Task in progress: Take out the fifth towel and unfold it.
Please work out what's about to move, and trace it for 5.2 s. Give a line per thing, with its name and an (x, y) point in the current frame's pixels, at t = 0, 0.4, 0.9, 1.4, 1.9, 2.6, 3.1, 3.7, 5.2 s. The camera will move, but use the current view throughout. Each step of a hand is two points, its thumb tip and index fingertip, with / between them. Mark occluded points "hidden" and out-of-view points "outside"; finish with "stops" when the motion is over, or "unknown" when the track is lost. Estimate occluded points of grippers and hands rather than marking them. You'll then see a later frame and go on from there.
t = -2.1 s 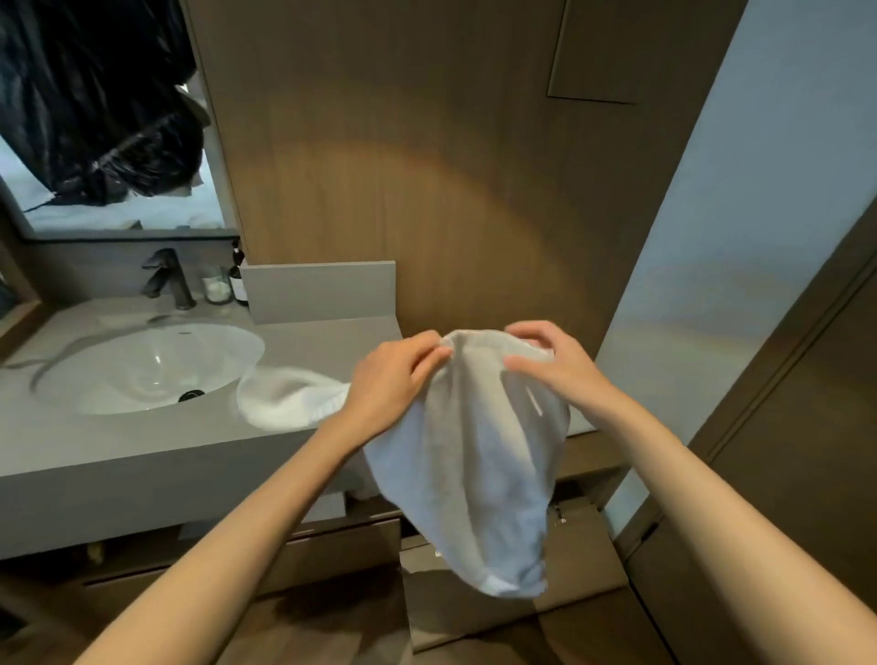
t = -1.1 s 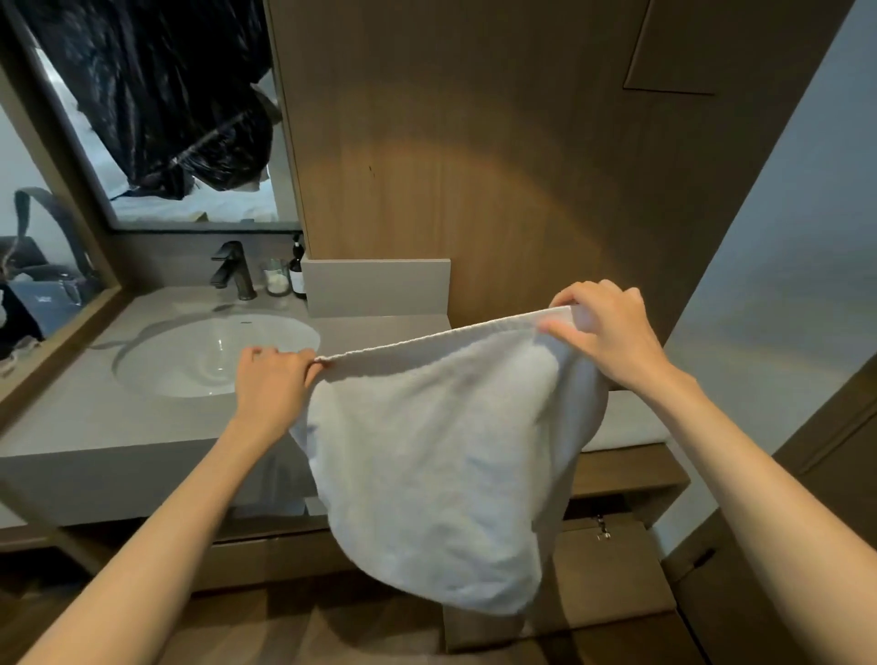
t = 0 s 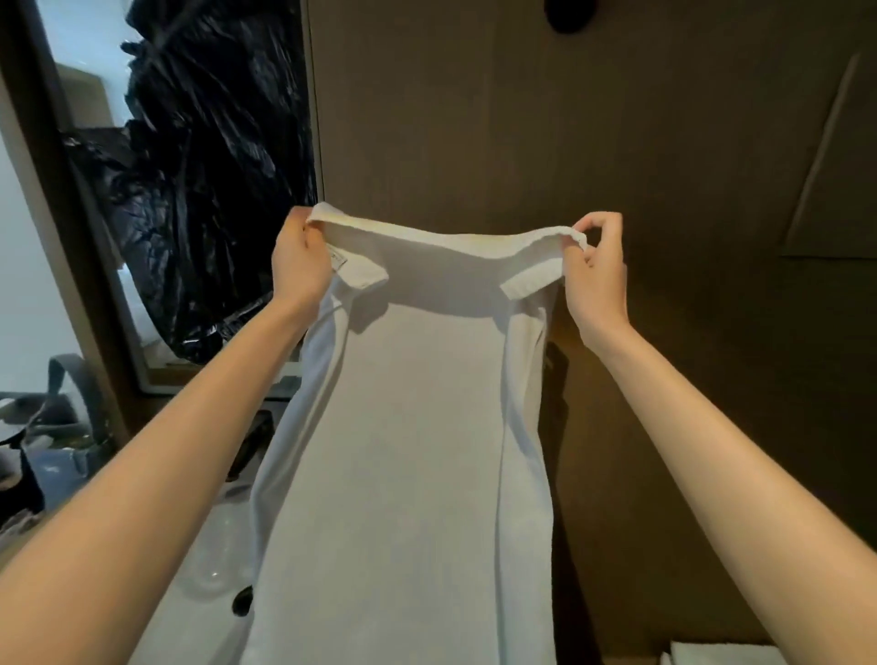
white towel: (418, 452) (414, 514) outside outside outside outside outside outside outside
left hand: (307, 222)/(326, 219) (335, 333)/(344, 331) (324, 521)/(337, 512) outside outside outside/(375, 630) outside/(508, 644) outside/(535, 631) outside
right hand: (563, 235)/(573, 223) (526, 334)/(526, 326) (487, 526)/(479, 523) outside outside (418, 653)/(413, 626) outside outside outside/(749, 657)

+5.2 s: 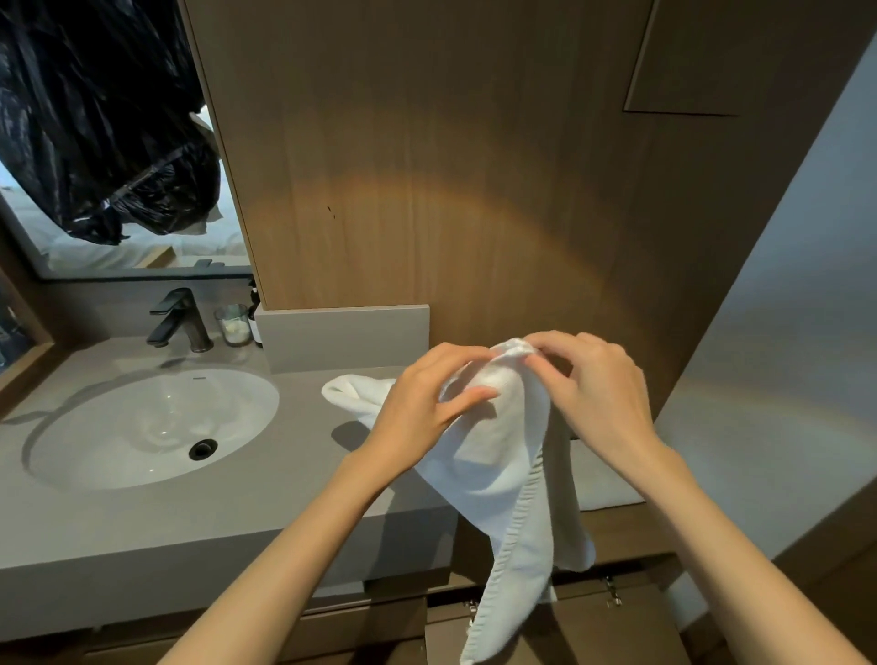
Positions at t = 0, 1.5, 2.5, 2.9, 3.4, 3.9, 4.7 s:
white towel: (500, 466) outside outside outside outside outside (438, 663)
left hand: (494, 387)/(496, 357) outside outside outside (405, 659)/(385, 636) (311, 663)/(340, 636) (193, 581)/(205, 531)
right hand: (522, 353)/(514, 342) (689, 521)/(672, 495) (725, 520)/(698, 489) (763, 525)/(739, 499) (731, 517)/(723, 493) (709, 523)/(683, 501) (607, 513)/(588, 501)

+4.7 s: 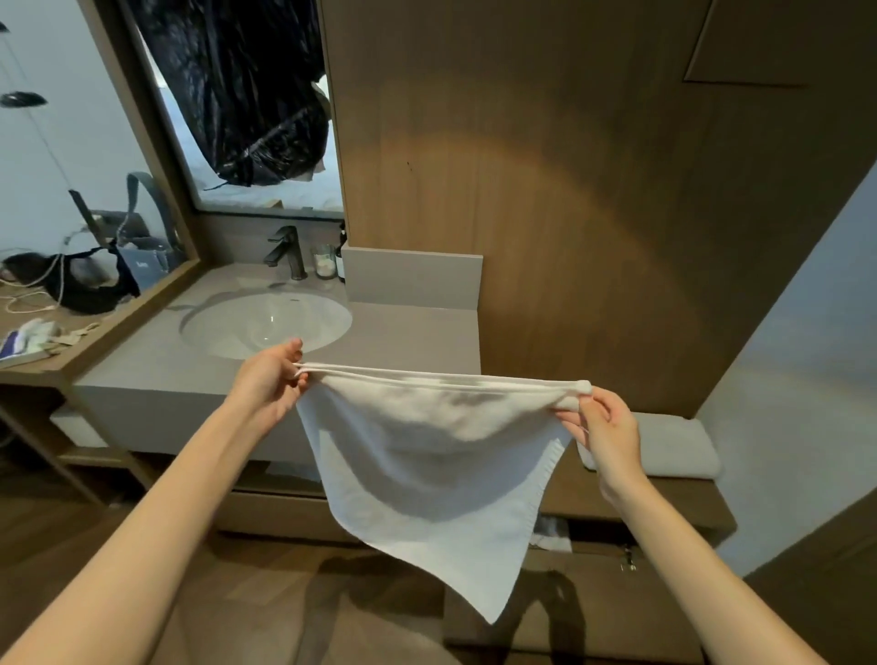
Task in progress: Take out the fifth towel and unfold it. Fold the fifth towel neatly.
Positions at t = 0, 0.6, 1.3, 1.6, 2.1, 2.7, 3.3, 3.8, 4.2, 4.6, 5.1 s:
white towel: (438, 459) (383, 373) (385, 336) (399, 340) (408, 355) (404, 355) (399, 357) (393, 369) stops
left hand: (295, 373)/(305, 342) (262, 280)/(267, 254) (312, 245)/(321, 230) (328, 270)/(339, 254) (350, 300)/(362, 289) (388, 315)/(389, 306) (377, 323)/(376, 306) (346, 366)/(351, 353) (320, 375)/(325, 358) (306, 425)/(301, 421) (302, 435)/(304, 430)
right hand: (584, 395)/(574, 390) (509, 294)/(510, 288) (485, 255)/(487, 255) (481, 279)/(480, 281) (478, 313)/(482, 318) (423, 327)/(425, 317) (422, 329)/(423, 317) (421, 371)/(428, 356) (416, 379)/(419, 360) (389, 414)/(397, 376) (391, 419)/(398, 378)

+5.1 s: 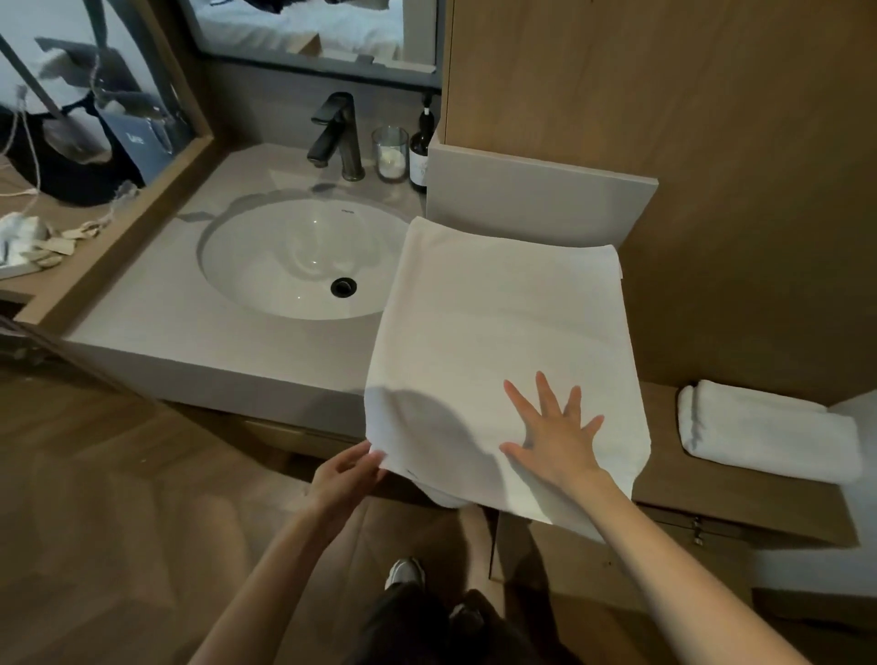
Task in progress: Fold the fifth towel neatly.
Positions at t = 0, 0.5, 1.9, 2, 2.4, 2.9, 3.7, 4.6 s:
white towel: (507, 363) (508, 376) (506, 361) (507, 361) (503, 371) (515, 407) (511, 417) (509, 348)
left hand: (379, 457)/(380, 446) (362, 528)/(364, 495) (385, 421)/(391, 379) (383, 427)/(368, 397) (399, 453)/(380, 442) (371, 483)/(348, 459) (352, 462)/(362, 457) (386, 336)/(390, 337)
right hand: (500, 440)/(511, 379) (503, 442)/(510, 379) (608, 452)/(613, 399) (612, 455)/(632, 408) (614, 473)/(625, 474) (642, 503)/(670, 466) (673, 526)/(662, 508) (626, 383)/(628, 388)

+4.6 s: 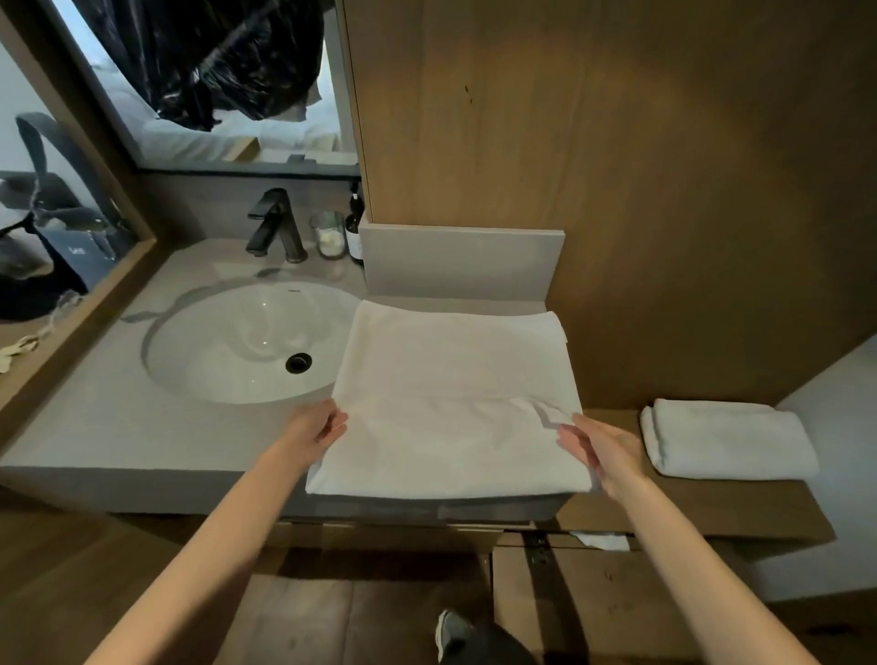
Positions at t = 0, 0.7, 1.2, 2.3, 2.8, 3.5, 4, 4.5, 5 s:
left hand: (335, 407)/(338, 408) (338, 400)/(340, 411) (327, 408)/(333, 421) (437, 450)/(435, 419) (386, 449)/(377, 415) (396, 446)/(381, 405) (401, 473)/(387, 430) (344, 494)/(387, 450) (337, 428)/(324, 409)
right hand: (568, 417)/(573, 421) (579, 414)/(583, 422) (574, 418)/(579, 441) (451, 459)/(454, 422) (519, 457)/(525, 419) (503, 447)/(496, 412) (502, 524)/(495, 448) (549, 492)/(512, 452) (569, 441)/(574, 432)

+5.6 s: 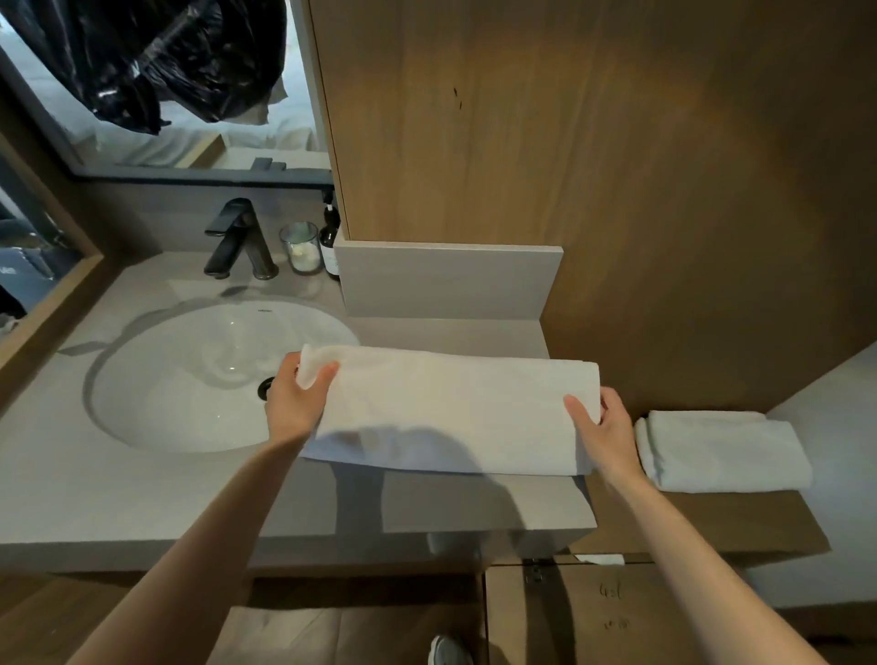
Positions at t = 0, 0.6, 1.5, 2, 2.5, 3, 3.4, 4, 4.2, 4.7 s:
white towel: (449, 411) (446, 404) (442, 403) (440, 403) (441, 404) (441, 406) (439, 407) (437, 407) (438, 408) (444, 350)
left hand: (333, 360)/(314, 359) (330, 353)/(324, 377) (325, 368)/(314, 390) (356, 359)/(347, 334) (417, 383)/(415, 354) (376, 377)/(359, 348) (334, 354)/(335, 361) (333, 350)/(335, 375) (335, 364)/(332, 389) (392, 257)/(382, 263)
right hand: (568, 396)/(578, 390) (562, 380)/(561, 389) (578, 387)/(574, 392) (535, 392)/(539, 364) (443, 389)/(452, 352) (492, 386)/(514, 357) (505, 392)/(525, 361) (515, 389)/(542, 364) (522, 388)/(548, 367) (515, 356)/(541, 323)

